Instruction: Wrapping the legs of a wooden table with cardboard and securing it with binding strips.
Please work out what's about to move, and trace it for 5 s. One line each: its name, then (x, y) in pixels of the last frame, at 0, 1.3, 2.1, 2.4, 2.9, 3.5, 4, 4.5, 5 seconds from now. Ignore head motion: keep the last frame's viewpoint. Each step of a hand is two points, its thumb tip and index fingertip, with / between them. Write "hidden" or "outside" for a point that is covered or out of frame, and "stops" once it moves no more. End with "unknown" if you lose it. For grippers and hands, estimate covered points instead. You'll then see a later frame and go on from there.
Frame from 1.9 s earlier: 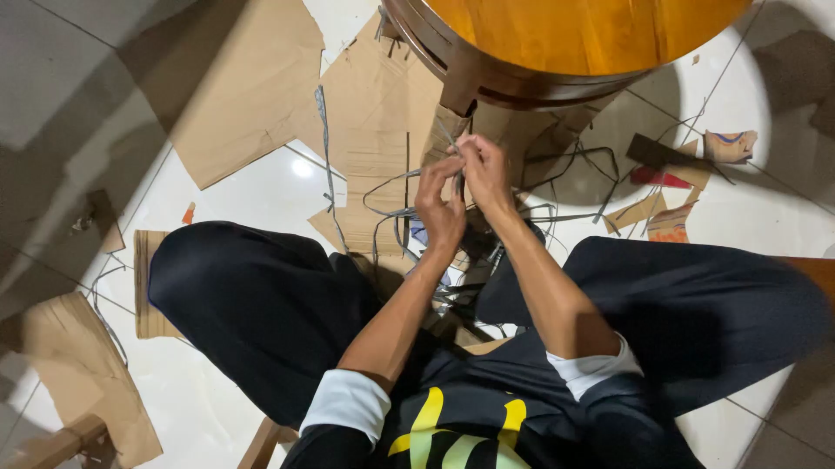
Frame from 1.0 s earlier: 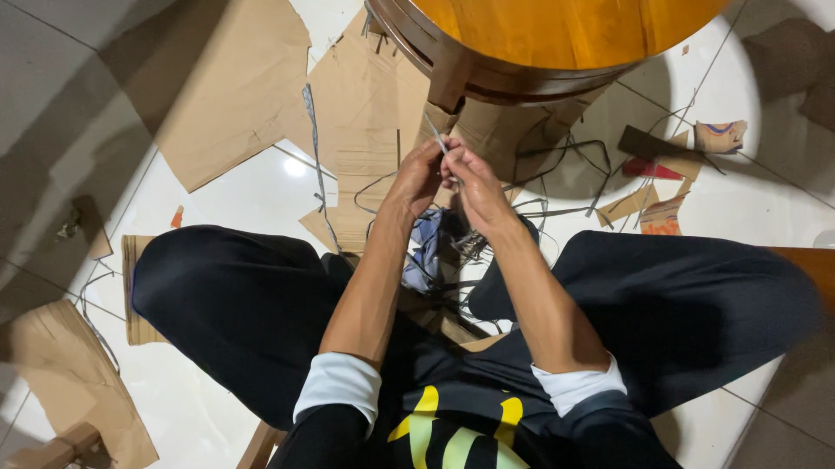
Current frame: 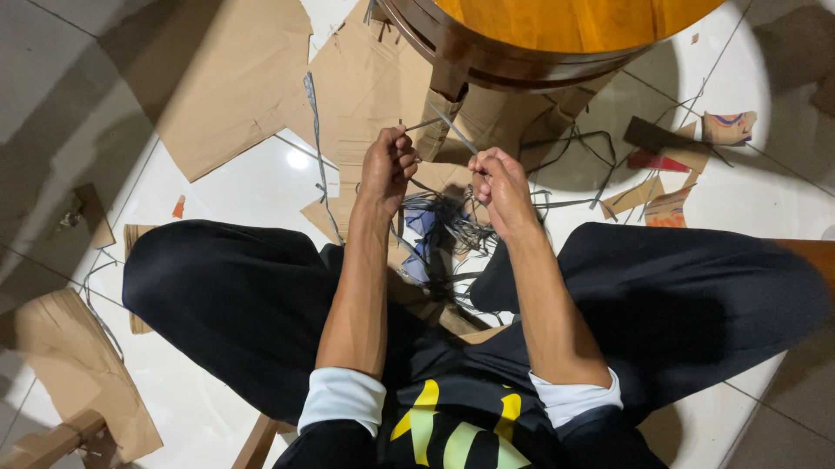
gray binding strip: (451, 126) (387, 169) (435, 164) (477, 192) (470, 105) hidden hidden hidden (449, 136)
left hand: (405, 124)/(399, 142) (365, 176)/(357, 170) (441, 195)/(440, 192) (436, 163)/(423, 151) (453, 109)/(433, 80) (439, 111)/(435, 80) (427, 95)/(434, 86) (421, 89)/(426, 86) (438, 132)/(439, 133)
right hand: (479, 156)/(479, 164) (451, 219)/(456, 183) (450, 182)/(439, 180) (507, 170)/(497, 168) (458, 110)/(463, 140) (448, 123)/(465, 125) (426, 106)/(436, 115) (428, 110)/(463, 125) (458, 134)/(457, 135)

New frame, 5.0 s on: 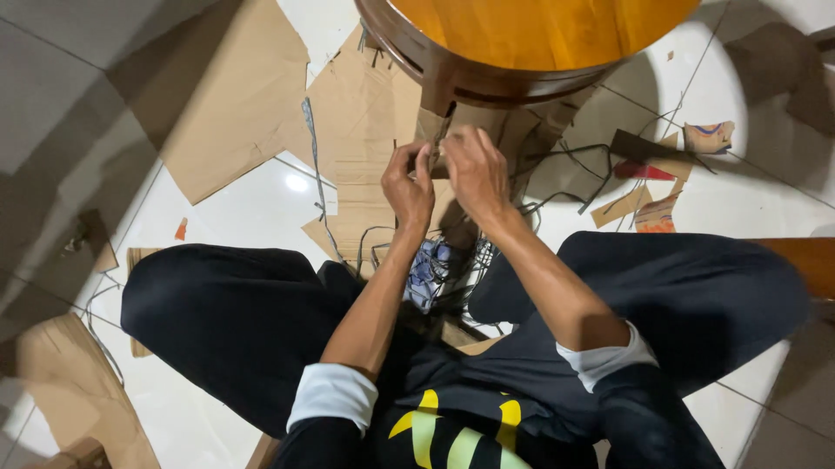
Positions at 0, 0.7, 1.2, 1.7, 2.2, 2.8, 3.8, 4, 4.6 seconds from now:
gray binding strip: (438, 151) (424, 141) (423, 151) (434, 140) (434, 140) (426, 135) (441, 126) (441, 127) (435, 142)
left hand: (428, 148)/(429, 149) (433, 165)/(432, 169) (444, 159)/(441, 167) (428, 133)/(420, 142) (436, 141)/(438, 149) (388, 130)/(398, 133) (440, 128)/(431, 131) (432, 125)/(428, 131) (431, 132)/(429, 130)
right hand: (447, 150)/(446, 150) (439, 148)/(432, 139) (433, 149)/(422, 144) (438, 145)/(435, 145) (444, 149)/(440, 151) (469, 132)/(465, 150) (449, 130)/(459, 133) (454, 131)/(446, 138) (435, 155)/(429, 155)

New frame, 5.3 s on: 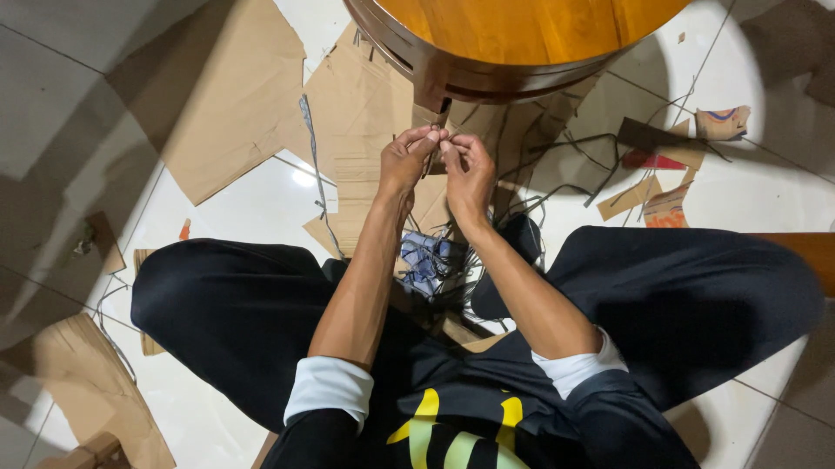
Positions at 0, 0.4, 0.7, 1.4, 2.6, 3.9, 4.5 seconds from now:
gray binding strip: hidden hidden hidden hidden hidden (425, 231) (396, 193)
left hand: (439, 133)/(436, 126) (438, 132)/(431, 126) (438, 136)/(432, 133) (435, 136)/(431, 128) (415, 126)/(414, 123) (413, 218)/(417, 216) (370, 173)/(364, 175)
right hand: (445, 144)/(446, 139) (443, 137)/(447, 132) (437, 127)/(449, 127) (441, 129)/(436, 130) (467, 129)/(460, 131) (438, 231)/(436, 226) (408, 209)/(416, 219)

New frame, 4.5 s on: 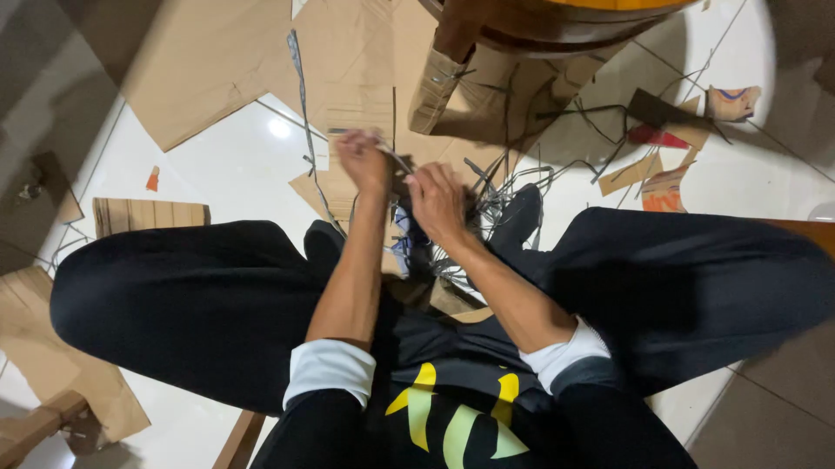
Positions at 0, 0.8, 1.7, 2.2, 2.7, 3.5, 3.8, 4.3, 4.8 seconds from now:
gray binding strip: (394, 158) (398, 128) (398, 129) (400, 129) (378, 149) (376, 160) (372, 153) (388, 147) (450, 134)
left hand: (365, 133)/(359, 134) (314, 109)/(311, 102) (313, 108)/(316, 105) (313, 108)/(316, 104) (303, 122)/(305, 122) (320, 127)/(323, 126) (312, 127)/(315, 125) (379, 115)/(381, 113) (372, 123)/(371, 116)
right hand: (409, 176)/(417, 188) (506, 145)/(493, 157) (522, 151)/(508, 160) (524, 152)/(509, 159) (589, 132)/(602, 152) (412, 212)/(425, 189) (393, 245)/(389, 240) (396, 170)/(394, 161) (461, 160)/(449, 163)

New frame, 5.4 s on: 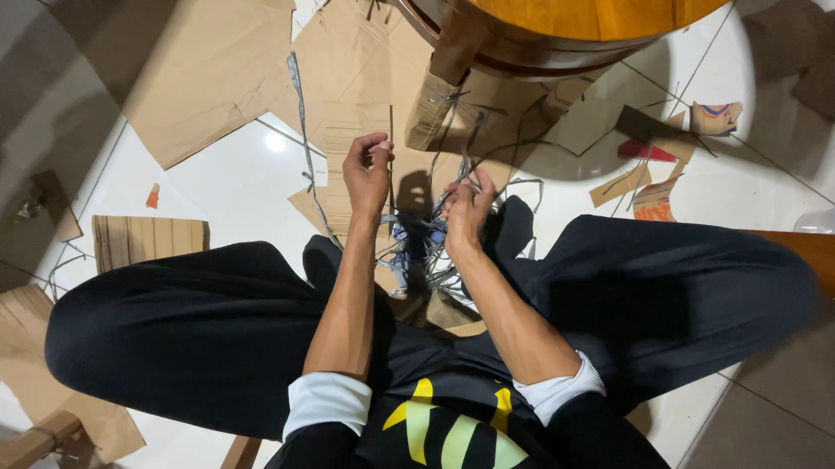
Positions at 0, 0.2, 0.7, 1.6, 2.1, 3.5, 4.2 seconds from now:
gray binding strip: (465, 163) (455, 186) (445, 145) (426, 69) (406, 72) (439, 136) (422, 154)
left hand: (384, 144)/(382, 136) (410, 141)/(400, 115) (422, 123)/(421, 93) (422, 79)/(427, 80) (419, 62)/(421, 61) (420, 146)/(420, 155) (451, 166)/(447, 166)
right hand: (464, 183)/(474, 171) (466, 173)/(462, 158) (422, 127)/(437, 149) (409, 110)/(423, 96) (417, 106)/(440, 116) (442, 133)/(442, 132) (438, 130)/(436, 132)

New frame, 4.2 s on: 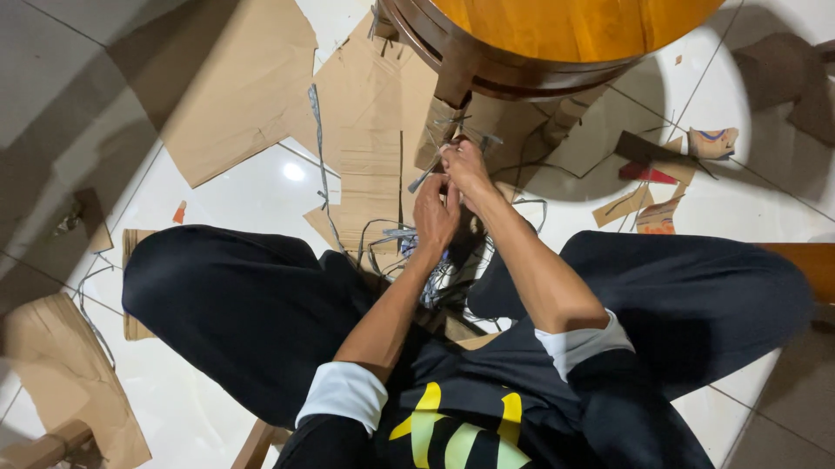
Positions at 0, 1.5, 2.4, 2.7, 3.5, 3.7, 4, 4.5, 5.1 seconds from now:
gray binding strip: (428, 173) (440, 146) (438, 147) (439, 149) (447, 144) (454, 144) (466, 137) (450, 158) (453, 150)
left hand: (455, 183)/(451, 184) (439, 142)/(441, 145) (436, 156)/(430, 163) (423, 149)/(433, 158) (424, 146)/(419, 138) (443, 150)/(433, 150) (444, 140)/(432, 145) (445, 147)/(445, 150) (451, 150)/(447, 146)
right hand: (443, 152)/(442, 154) (441, 149)/(445, 150) (444, 154)/(442, 150) (447, 153)/(449, 161) (464, 151)/(462, 162) (463, 149)/(466, 152) (470, 136)/(470, 139) (449, 169)/(444, 169) (455, 151)/(458, 149)

